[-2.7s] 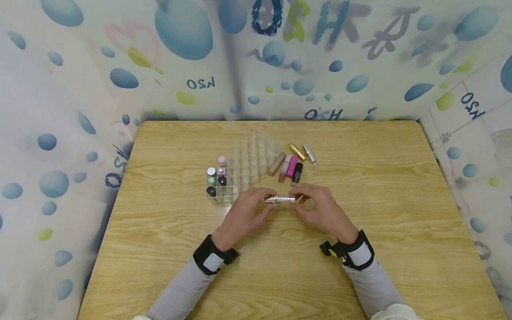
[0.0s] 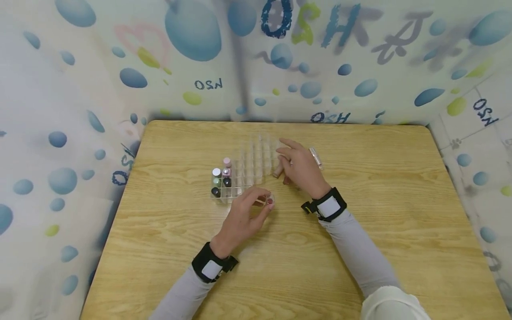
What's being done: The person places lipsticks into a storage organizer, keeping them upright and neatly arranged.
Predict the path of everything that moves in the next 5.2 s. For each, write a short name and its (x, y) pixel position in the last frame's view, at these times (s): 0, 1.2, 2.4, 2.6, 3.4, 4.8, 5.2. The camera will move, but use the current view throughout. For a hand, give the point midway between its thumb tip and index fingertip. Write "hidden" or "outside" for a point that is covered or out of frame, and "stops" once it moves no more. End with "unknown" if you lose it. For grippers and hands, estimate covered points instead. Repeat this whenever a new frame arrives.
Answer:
shiny silver-pink lipstick: (268, 202) (241, 192) (223, 185) (223, 185) (224, 187) stops
left hand: (268, 201) (239, 192) (220, 185) (220, 185) (220, 187) stops

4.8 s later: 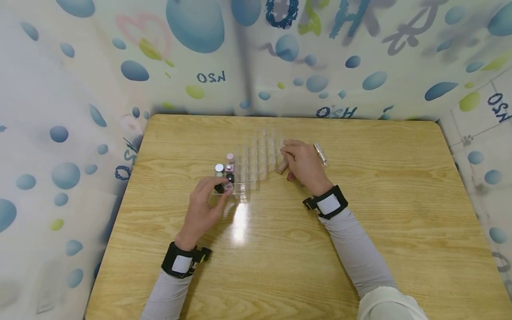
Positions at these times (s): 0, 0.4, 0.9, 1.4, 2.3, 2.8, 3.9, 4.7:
black lipstick with silver end: hidden hidden hidden hidden (309, 173) (313, 174) (301, 189) (289, 199)
left hand: (226, 187) (225, 187) (235, 188) (272, 204) (279, 207) (282, 208) (282, 201) (283, 199)
right hand: (278, 151) (278, 151) (278, 151) (278, 154) (302, 176) (311, 182) (304, 194) (292, 202)

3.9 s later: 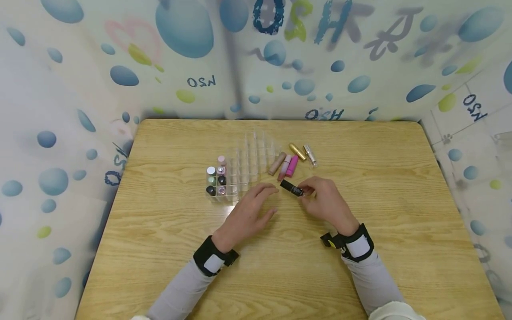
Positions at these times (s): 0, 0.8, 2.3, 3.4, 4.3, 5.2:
black lipstick with silver end: (292, 188) (280, 199) (276, 197) (265, 196) (256, 194) (233, 182)
left hand: (273, 201) (274, 199) (277, 198) (266, 199) (257, 196) (232, 184)
right hand: (295, 193) (283, 202) (274, 198) (267, 169) (266, 156) (265, 157)

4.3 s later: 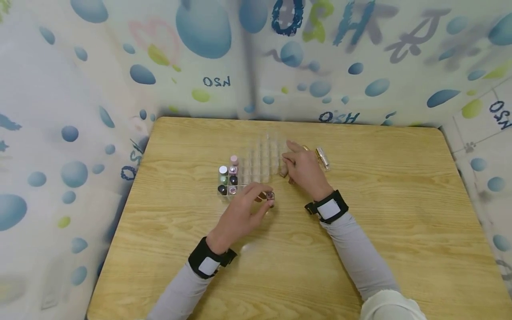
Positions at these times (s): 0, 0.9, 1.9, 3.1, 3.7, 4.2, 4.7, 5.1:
black lipstick with silver end: (268, 196) (246, 182) (238, 180) (240, 187) (242, 189) stops
left hand: (269, 198) (245, 184) (236, 181) (241, 189) (242, 191) (245, 190) (268, 198) (280, 207)

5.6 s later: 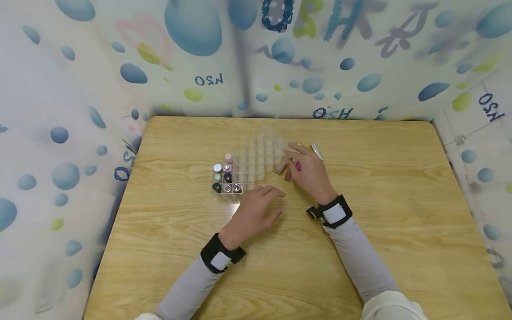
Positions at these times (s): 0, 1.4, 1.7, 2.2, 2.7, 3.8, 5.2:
bright pink lipstick: (298, 165) (305, 166) (307, 168) (297, 174) (284, 182) (274, 180) (245, 174)
left hand: (280, 203) (280, 200) (280, 195) (277, 185) (272, 181) (264, 178) (240, 170)
right hand: (281, 156) (303, 172) (306, 174) (297, 177) (286, 185) (275, 188) (274, 153)

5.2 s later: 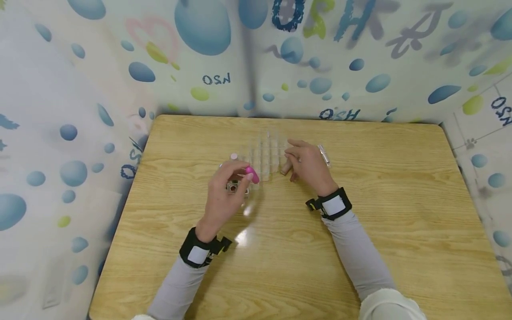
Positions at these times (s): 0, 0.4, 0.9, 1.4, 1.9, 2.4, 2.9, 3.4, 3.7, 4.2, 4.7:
bright pink lipstick: (252, 174) (246, 173) (244, 173) (242, 174) (243, 175) (241, 174) (242, 174) stops

